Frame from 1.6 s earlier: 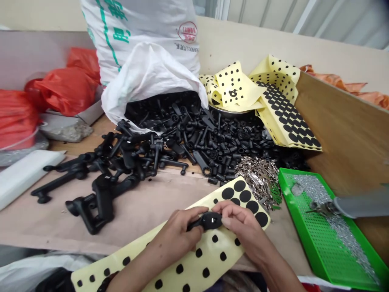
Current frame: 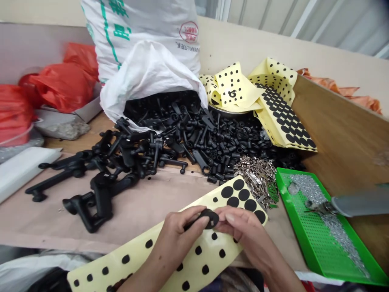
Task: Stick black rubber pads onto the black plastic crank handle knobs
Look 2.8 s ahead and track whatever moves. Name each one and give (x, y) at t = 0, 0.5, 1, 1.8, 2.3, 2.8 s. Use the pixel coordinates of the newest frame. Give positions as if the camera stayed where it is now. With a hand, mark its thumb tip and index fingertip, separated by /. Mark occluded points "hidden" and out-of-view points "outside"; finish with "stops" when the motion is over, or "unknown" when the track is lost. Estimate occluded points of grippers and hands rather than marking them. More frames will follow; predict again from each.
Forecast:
black plastic crank handle: (198, 219) (177, 244) hidden hidden hidden hidden
black rubber ring pad: (210, 218) (190, 240) hidden hidden hidden hidden
right hand: (225, 214)/(218, 219) (200, 235)/(187, 229) (245, 214)/(241, 215) (247, 214)/(243, 219) (247, 225)/(247, 233) unknown

